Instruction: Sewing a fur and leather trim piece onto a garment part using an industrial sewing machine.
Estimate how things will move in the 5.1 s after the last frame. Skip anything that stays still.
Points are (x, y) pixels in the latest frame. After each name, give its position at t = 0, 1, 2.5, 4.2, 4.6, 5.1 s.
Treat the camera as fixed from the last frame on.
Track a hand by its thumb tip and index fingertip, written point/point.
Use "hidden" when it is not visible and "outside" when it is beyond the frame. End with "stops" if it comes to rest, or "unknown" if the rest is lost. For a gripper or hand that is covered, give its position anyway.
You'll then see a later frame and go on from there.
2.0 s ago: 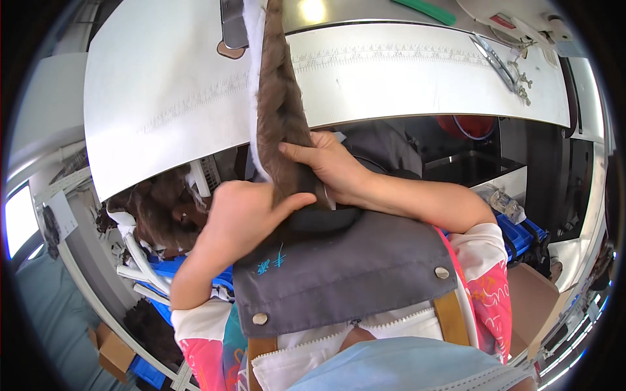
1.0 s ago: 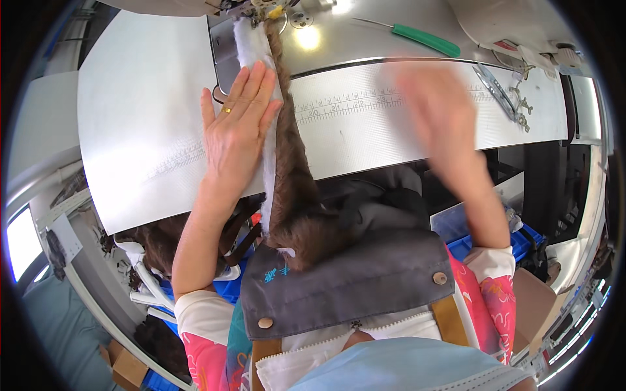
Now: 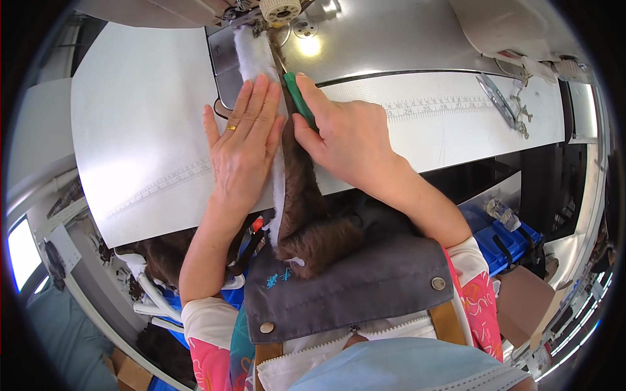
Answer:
brown fur trim with white backing and black strip: (291, 166) hidden (280, 155) (270, 139) (268, 132) (284, 136)
green-handled awl: (294, 90) (309, 70) (300, 104) (338, 132) (330, 154) (360, 207)
right hand: (301, 117)/(304, 77) (323, 95)/(322, 65) (307, 133)/(308, 93) (362, 159)/(345, 124) (357, 170)/(328, 144) (373, 212)/(354, 174)

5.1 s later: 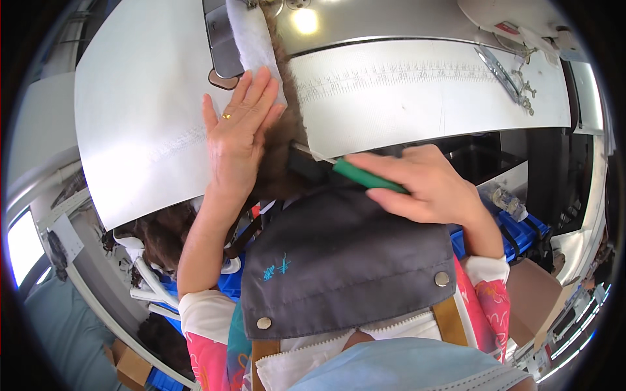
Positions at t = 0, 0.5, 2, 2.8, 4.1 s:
brown fur trim with white backing and black strip: (278, 106) (271, 89) (281, 95) (271, 95) (277, 98)
green-handled awl: (354, 173) (293, 101) (314, 47) (310, 38) (363, 147)
left hand: (271, 109)/(277, 82) (275, 112)/(278, 82) (280, 116)/(280, 84) (265, 72)/(267, 39) (277, 98)/(272, 57)
right hand: (369, 180)/(347, 136) (308, 129)/(302, 86) (344, 71)/(316, 40) (334, 50)/(308, 27) (375, 155)/(355, 117)

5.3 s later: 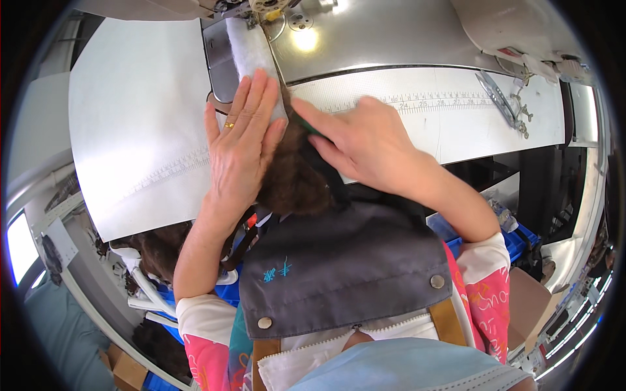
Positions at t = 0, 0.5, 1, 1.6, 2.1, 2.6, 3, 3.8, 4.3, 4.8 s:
brown fur trim with white backing and black strip: (279, 119) (280, 103) (276, 105) (265, 113) (264, 104) (267, 103) (268, 109) (267, 106) (273, 107) (273, 101)
green-handled awl: (304, 123) (308, 115) (388, 100) (285, 207) (334, 155) (303, 136) (311, 143) (282, 95) (304, 90) (352, 140)
left hand: (276, 120)/(272, 80) (274, 98)/(270, 62) (259, 117)/(244, 106) (260, 139)/(257, 130) (265, 159)/(250, 105) (266, 167)/(267, 123) (262, 96)/(260, 75) (261, 95)/(259, 68) (262, 97)/(263, 71) (273, 106)/(267, 76)
right hand: (321, 135)/(307, 98) (330, 129)/(303, 94) (356, 113)/(360, 89) (298, 194)/(301, 190) (340, 175)/(330, 145) (327, 154)/(307, 120) (331, 161)/(314, 121) (287, 115)/(282, 76) (313, 115)/(305, 71) (368, 148)/(337, 109)

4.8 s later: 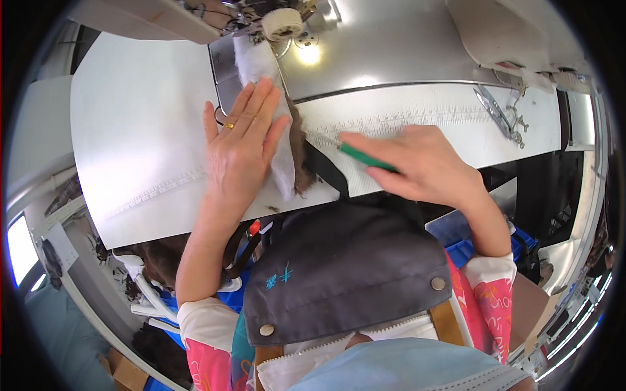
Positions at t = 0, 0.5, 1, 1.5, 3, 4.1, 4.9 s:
brown fur trim with white backing and black strip: (280, 115) (283, 113) (284, 109) (279, 103) (274, 96) (270, 93) (263, 73)
green-handled awl: (356, 154) (308, 78) (313, 77) (313, 77) (362, 113) (304, 126) (323, 116)
left hand: (280, 120)/(275, 91) (286, 121)/(279, 92) (286, 122)/(286, 94) (280, 111)/(281, 84) (275, 120)/(277, 99) (278, 127)/(280, 102) (265, 91)/(270, 75)
right hand: (371, 162)/(342, 125) (322, 92)/(306, 65) (327, 89)/(312, 66) (329, 93)/(309, 64) (367, 132)/(365, 103) (326, 139)/(308, 107) (323, 129)/(313, 98)

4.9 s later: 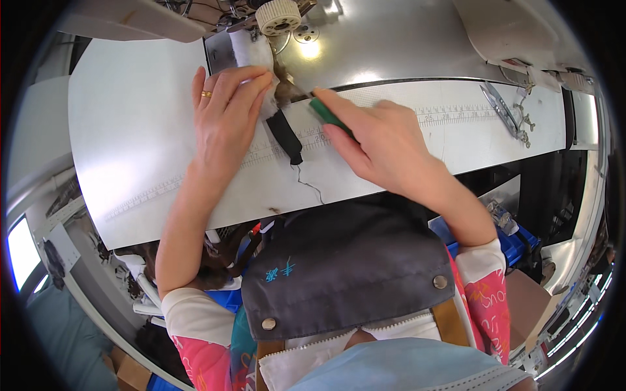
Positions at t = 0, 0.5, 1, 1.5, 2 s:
brown fur trim with white backing and black strip: (262, 68) (262, 70) (260, 70) (258, 59) (262, 54)
green-handled awl: (325, 113) (298, 125) (309, 114) (310, 102) (326, 88)
left hand: (264, 87)/(270, 71) (271, 103)/(274, 86) (267, 103)/(274, 86) (265, 88)/(273, 70) (262, 83)/(262, 70)
right hand: (325, 127)/(314, 95) (321, 139)/(308, 108) (323, 129)/(312, 97) (326, 116)/(307, 85) (341, 99)/(321, 71)

